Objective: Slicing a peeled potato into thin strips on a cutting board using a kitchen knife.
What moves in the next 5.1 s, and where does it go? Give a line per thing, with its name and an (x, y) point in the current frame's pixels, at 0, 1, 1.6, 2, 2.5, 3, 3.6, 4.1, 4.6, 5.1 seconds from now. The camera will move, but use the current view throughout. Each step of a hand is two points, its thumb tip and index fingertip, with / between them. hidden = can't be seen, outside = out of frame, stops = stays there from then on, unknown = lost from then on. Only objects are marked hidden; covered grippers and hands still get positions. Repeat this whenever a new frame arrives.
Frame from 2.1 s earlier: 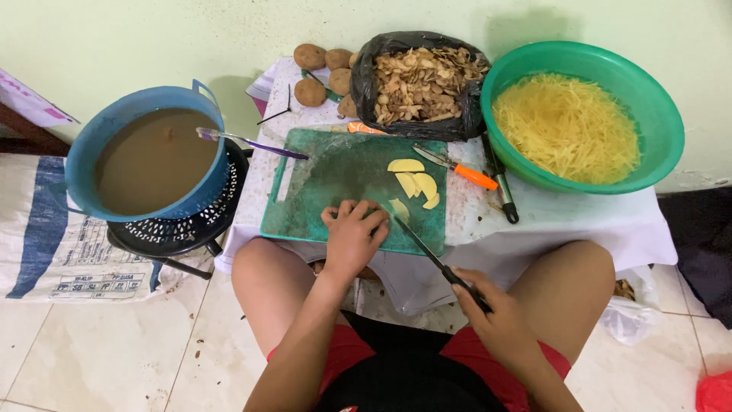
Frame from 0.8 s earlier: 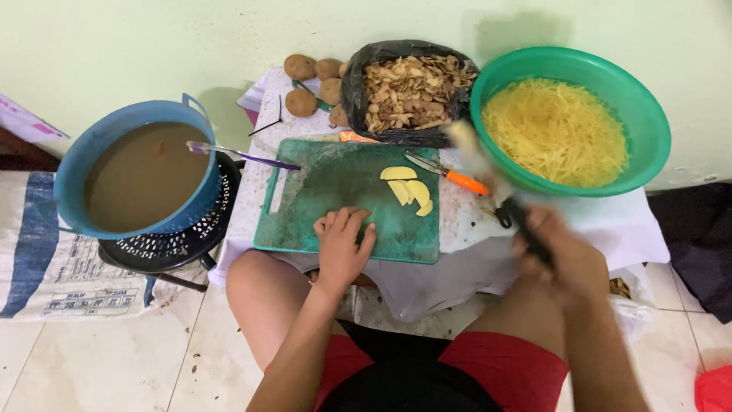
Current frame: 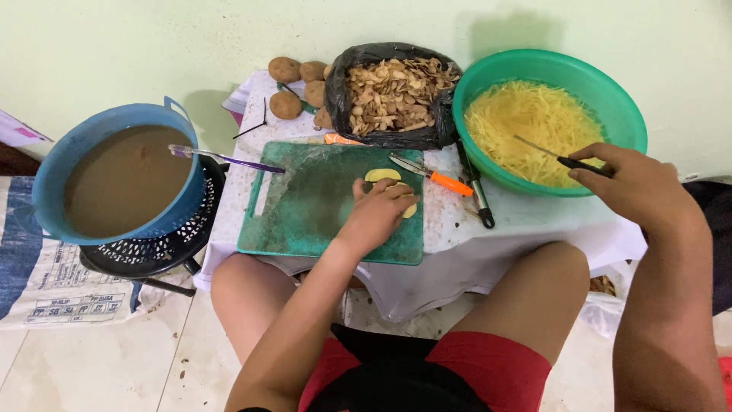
black-handled kitchen knife: (564, 160) (410, 251) (399, 255) (387, 242) (405, 258) (395, 244) (406, 255) (397, 249) (411, 269) (397, 254)
half-moon potato slice: (401, 196) (367, 221) stops
left hand: (402, 213)/(415, 200) (356, 217)/(349, 193) (371, 237)/(371, 222) (371, 235)/(368, 221) (374, 237)/(368, 220) (374, 232)/(369, 221) (366, 231)/(362, 220) stops
right hand: (577, 173)/(581, 165) (424, 277)/(418, 249) (409, 283)/(404, 258) (394, 270)/(393, 247) (416, 287)/(410, 263) (408, 262)/(399, 243) (417, 282)/(412, 260) (407, 276)/(404, 255) (423, 297)/(419, 276) (406, 279)/(402, 259)

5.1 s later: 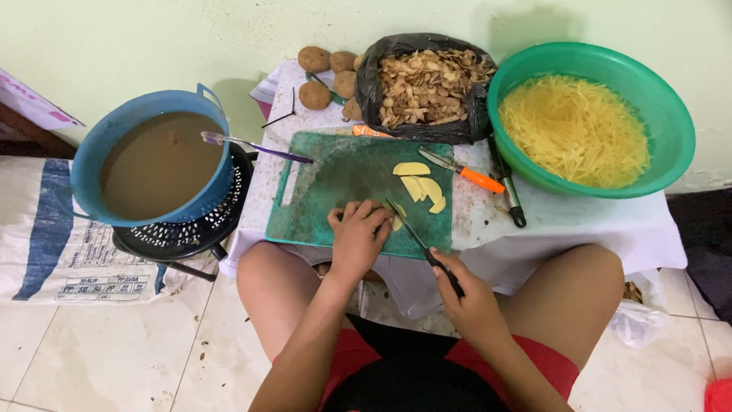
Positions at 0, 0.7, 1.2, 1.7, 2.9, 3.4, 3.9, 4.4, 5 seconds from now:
black-handled kitchen knife: (427, 251) (433, 253) (422, 245) (441, 270) (438, 264) (428, 251) (428, 253) (426, 251) (422, 250)
right hand: (435, 277)/(432, 256) (444, 281)/(439, 261) (434, 272)/(430, 251) (454, 301)/(450, 280) (452, 296)/(447, 274) (440, 277)/(435, 255) (441, 281)/(434, 262) (439, 278)/(433, 258) (433, 278)/(428, 258)

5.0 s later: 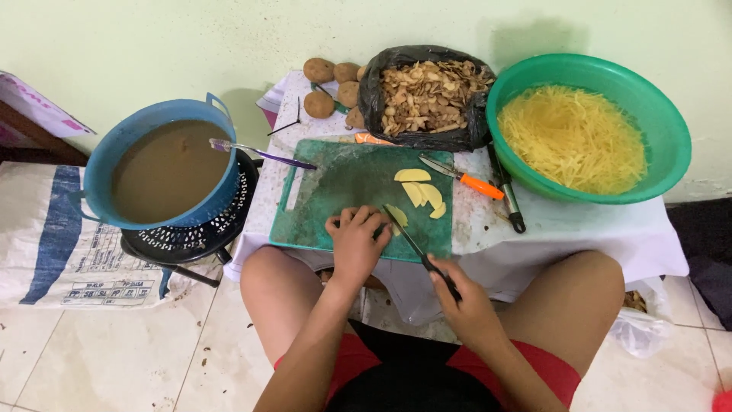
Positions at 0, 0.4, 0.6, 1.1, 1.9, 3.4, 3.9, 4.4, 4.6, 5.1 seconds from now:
black-handled kitchen knife: (423, 255) (427, 255) (426, 259) (429, 267) (416, 249) (429, 269) (425, 259) (422, 266) (425, 261) (447, 264)
right hand: (434, 282)/(428, 262) (439, 283)/(433, 264) (436, 288)/(431, 268) (440, 298)/(436, 277) (426, 276)/(423, 257) (441, 300)/(438, 279) (437, 286)/(431, 269) (431, 296)/(429, 275) (433, 289)/(430, 268) (472, 277)/(459, 264)

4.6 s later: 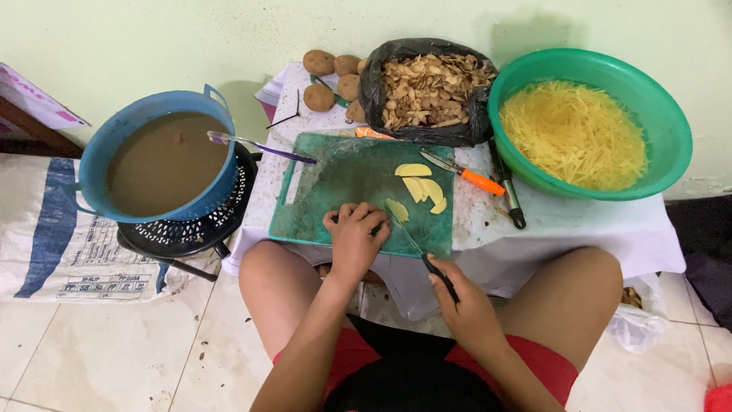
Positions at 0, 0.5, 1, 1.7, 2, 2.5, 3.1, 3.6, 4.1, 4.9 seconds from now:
black-handled kitchen knife: (424, 255) (446, 258) (466, 244) (572, 157) (573, 169) (472, 259) (536, 187) (574, 153) (558, 169) (462, 240)
half-moon potato slice: (397, 211) (397, 213) (432, 201) hidden hidden hidden hidden hidden hidden hidden
half-moon potato slice: (432, 189) (432, 189) (432, 189) (432, 189) (432, 189) (432, 189) (432, 189) (432, 189) (435, 194) (399, 207)
left hand: (386, 224)/(386, 219) (389, 225)/(390, 216) (384, 221)/(377, 204) (394, 227)/(391, 217) (394, 227)/(393, 220) (391, 226)/(399, 225) (390, 226)/(385, 209) (422, 207)/(440, 186) (431, 207)/(445, 189) (400, 206)/(392, 200)
right hand: (432, 284)/(429, 262) (472, 271)/(458, 259) (494, 257)/(477, 244) (582, 176)/(584, 164) (607, 188)/(595, 175) (505, 263)/(487, 260) (573, 208)/(561, 196) (582, 168)/(587, 158) (575, 205)/(577, 178) (485, 264)/(476, 243)

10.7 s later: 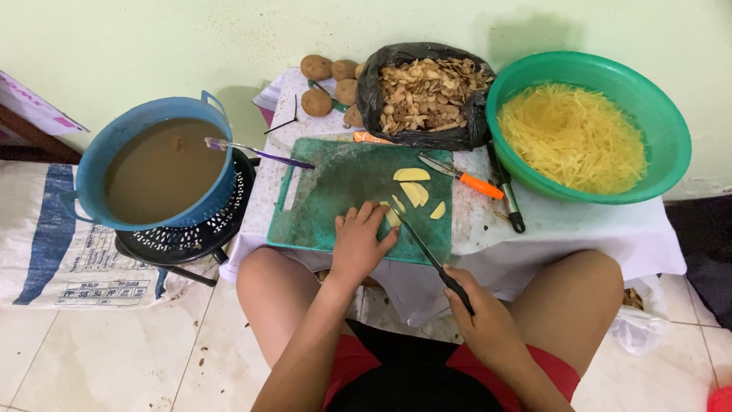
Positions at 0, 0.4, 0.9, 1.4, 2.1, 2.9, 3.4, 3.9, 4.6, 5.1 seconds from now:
black-handled kitchen knife: (436, 265) (423, 246) (417, 241) (430, 249) (415, 240) (418, 245) (418, 246) (419, 245) (423, 256) (418, 246)
right hand: (450, 299)/(448, 272) (433, 276)/(432, 250) (433, 265)/(426, 242) (442, 279)/(439, 254) (430, 263)/(423, 242) (428, 274)/(426, 249) (432, 269)/(425, 249) (428, 274)/(427, 250) (438, 280)/(431, 257) (434, 267)/(427, 246)

